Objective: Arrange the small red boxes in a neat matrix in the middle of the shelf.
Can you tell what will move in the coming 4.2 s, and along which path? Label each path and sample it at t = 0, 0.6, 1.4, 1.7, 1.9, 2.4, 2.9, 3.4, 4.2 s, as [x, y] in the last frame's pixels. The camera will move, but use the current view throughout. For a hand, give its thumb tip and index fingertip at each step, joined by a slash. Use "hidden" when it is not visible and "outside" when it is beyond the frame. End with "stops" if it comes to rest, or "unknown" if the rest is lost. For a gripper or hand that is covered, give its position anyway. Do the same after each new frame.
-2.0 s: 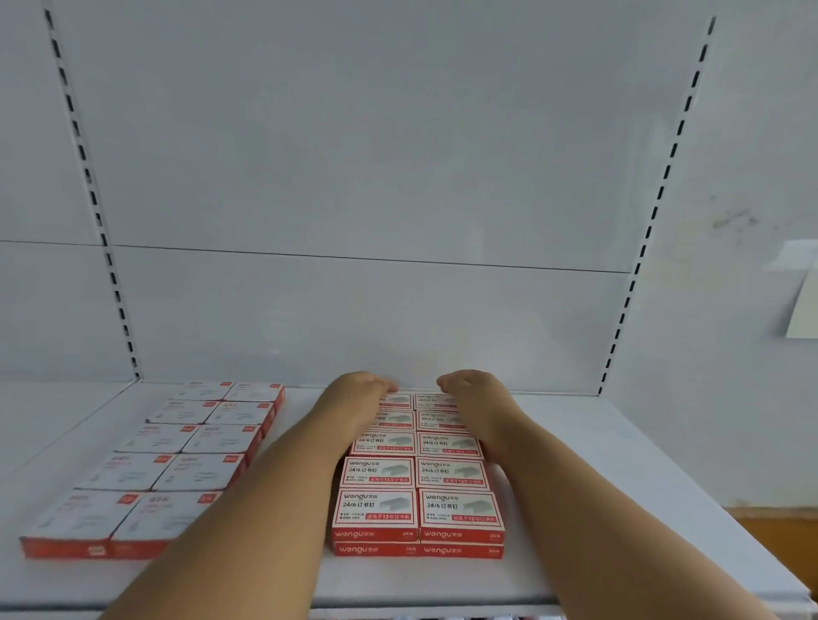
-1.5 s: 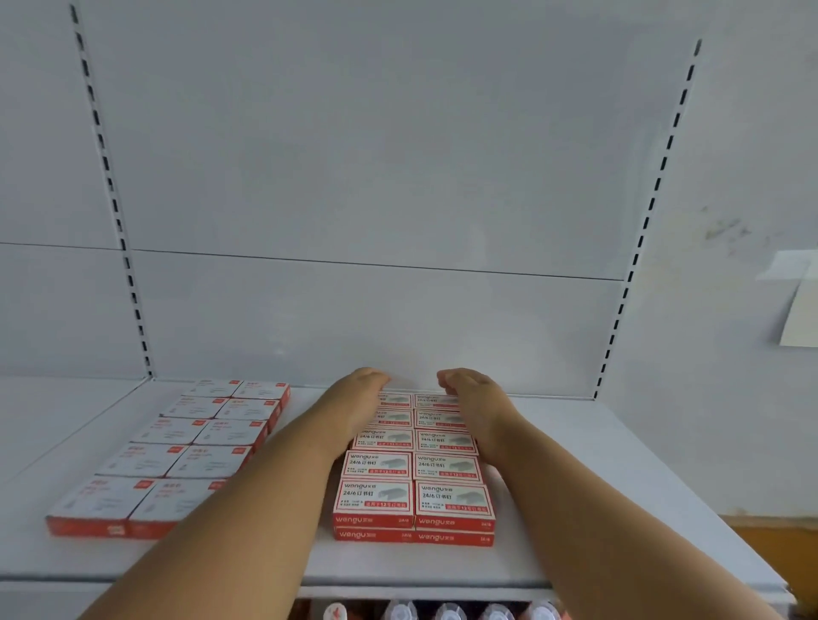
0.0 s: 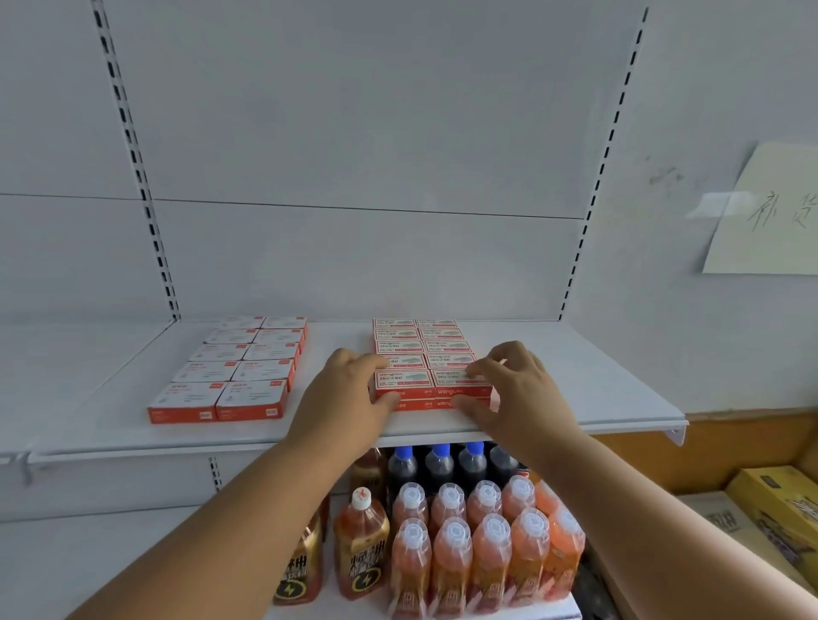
left hand: [401, 386]/[389, 346] [399, 386]/[392, 354] [398, 394]/[392, 362] [399, 393]/[392, 361] [397, 394]/[391, 363] [392, 388]/[390, 358] [410, 391]/[404, 355] [376, 365]/[364, 394] [384, 350]/[370, 379]
right hand: [457, 394]/[465, 365] [465, 386]/[462, 376] [475, 393]/[472, 381] [477, 390]/[472, 378] [470, 393]/[470, 375] [471, 394]/[467, 371] [467, 395]/[460, 375] [479, 365]/[490, 388] [463, 347]/[480, 376]

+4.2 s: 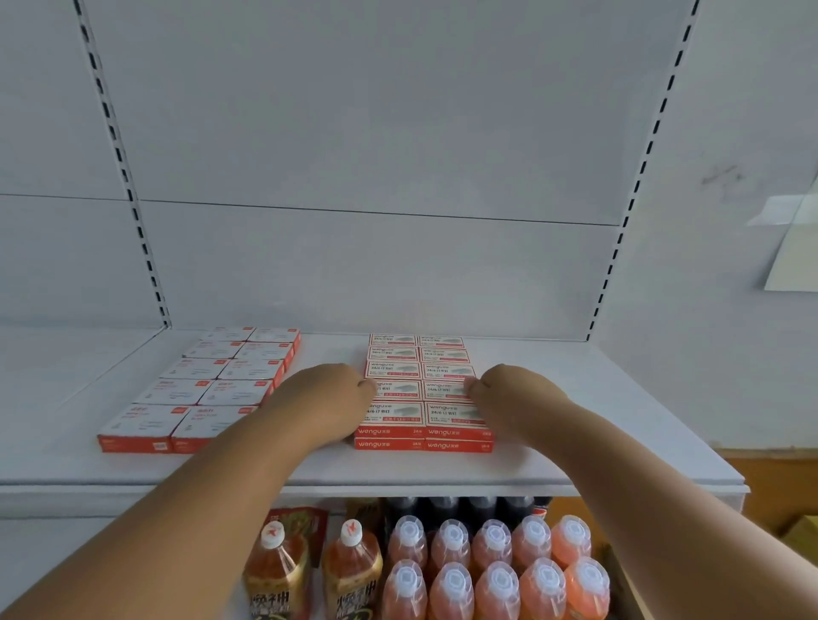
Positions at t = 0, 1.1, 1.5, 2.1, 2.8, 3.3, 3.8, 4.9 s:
left hand: [374, 373]/[359, 405] [376, 383]/[356, 417] [376, 376]/[351, 404] [399, 428]/[405, 389] [415, 430]/[411, 361] [418, 411]/[413, 353] [412, 372]/[412, 344] [379, 357]/[364, 382]
right hand: [467, 374]/[485, 408] [475, 385]/[499, 428] [471, 380]/[501, 417] [456, 443]/[448, 419] [441, 437]/[443, 371] [434, 417]/[441, 359] [454, 360]/[441, 354] [458, 356]/[480, 387]

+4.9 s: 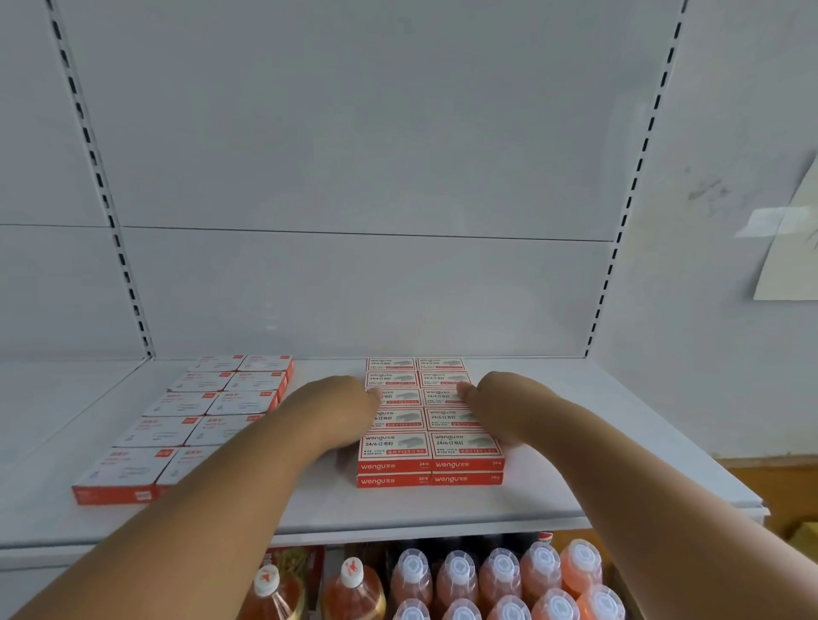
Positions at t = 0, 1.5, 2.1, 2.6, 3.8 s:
left hand: [378, 384]/[363, 411] [380, 356]/[358, 381] [393, 354]/[403, 350] [398, 354]/[410, 351] [396, 356]/[411, 353]
right hand: [460, 379]/[483, 411] [453, 354]/[468, 378] [442, 353]/[435, 350] [441, 359]/[430, 354] [429, 349]/[428, 354]

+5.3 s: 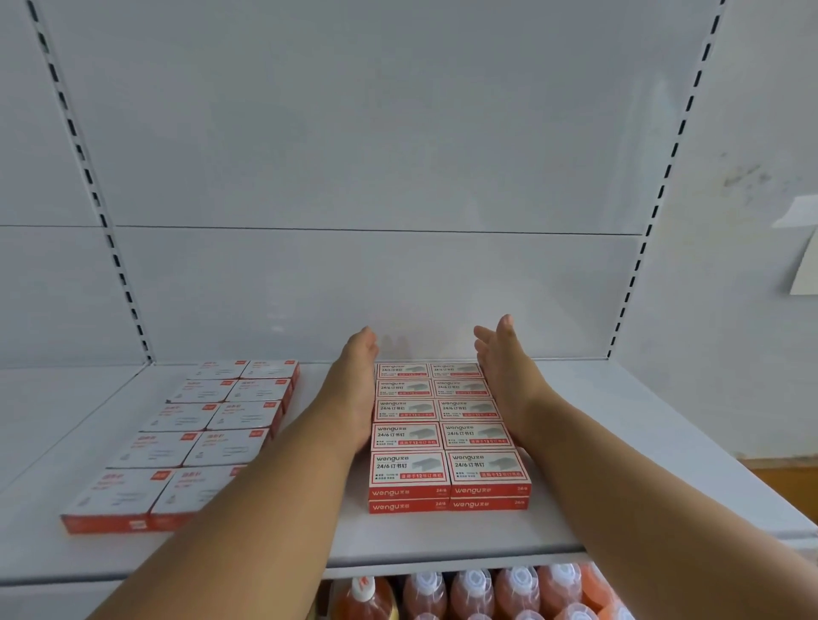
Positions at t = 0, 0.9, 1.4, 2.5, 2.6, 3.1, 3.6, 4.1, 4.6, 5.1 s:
left hand: [370, 328]/[379, 334] [374, 332]/[392, 353] [378, 350]/[400, 373] [383, 361]/[408, 368] [411, 389]/[412, 356] [436, 485]/[456, 421] [443, 474]/[440, 404] [428, 426]/[434, 386] [351, 483]/[376, 436] [248, 566]/[294, 502]
right hand: [502, 315]/[472, 327] [509, 321]/[476, 332] [510, 329]/[476, 338] [498, 351]/[462, 370] [474, 400]/[467, 375] [468, 497]/[451, 429] [466, 477]/[457, 414] [452, 400]/[445, 366] [422, 443]/[422, 405] [366, 483]/[378, 439]

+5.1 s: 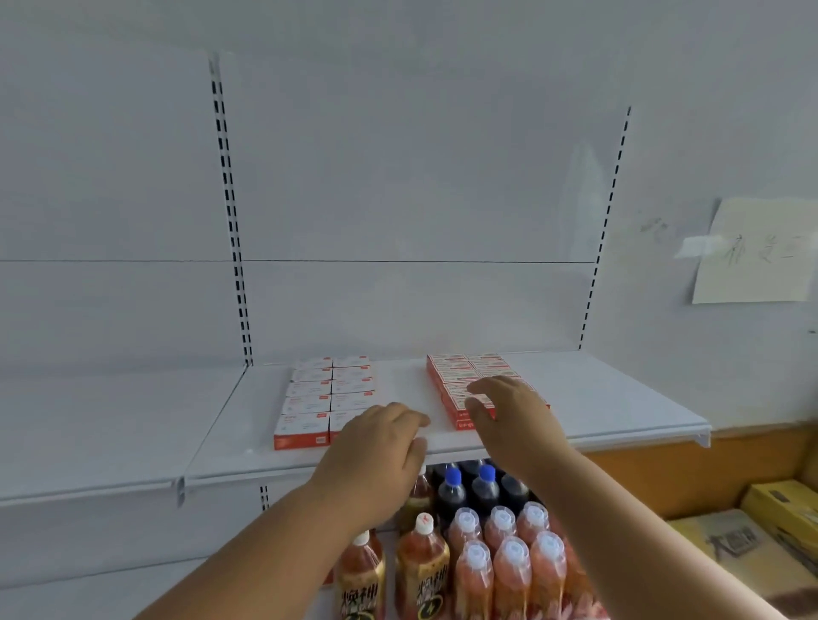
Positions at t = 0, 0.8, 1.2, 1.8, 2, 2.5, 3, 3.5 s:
left hand: [425, 428]/[432, 405] [426, 334]/[430, 351] [433, 336]/[468, 355] [430, 333]/[463, 355] [432, 334]/[462, 356] [435, 325]/[455, 347] [481, 368]/[483, 362] [488, 381]/[485, 374]
right hand: [470, 393]/[466, 376] [529, 325]/[503, 348] [519, 332]/[495, 353] [526, 319]/[498, 335] [522, 314]/[497, 332] [505, 320]/[486, 353] [503, 366]/[494, 355] [507, 380]/[499, 371]

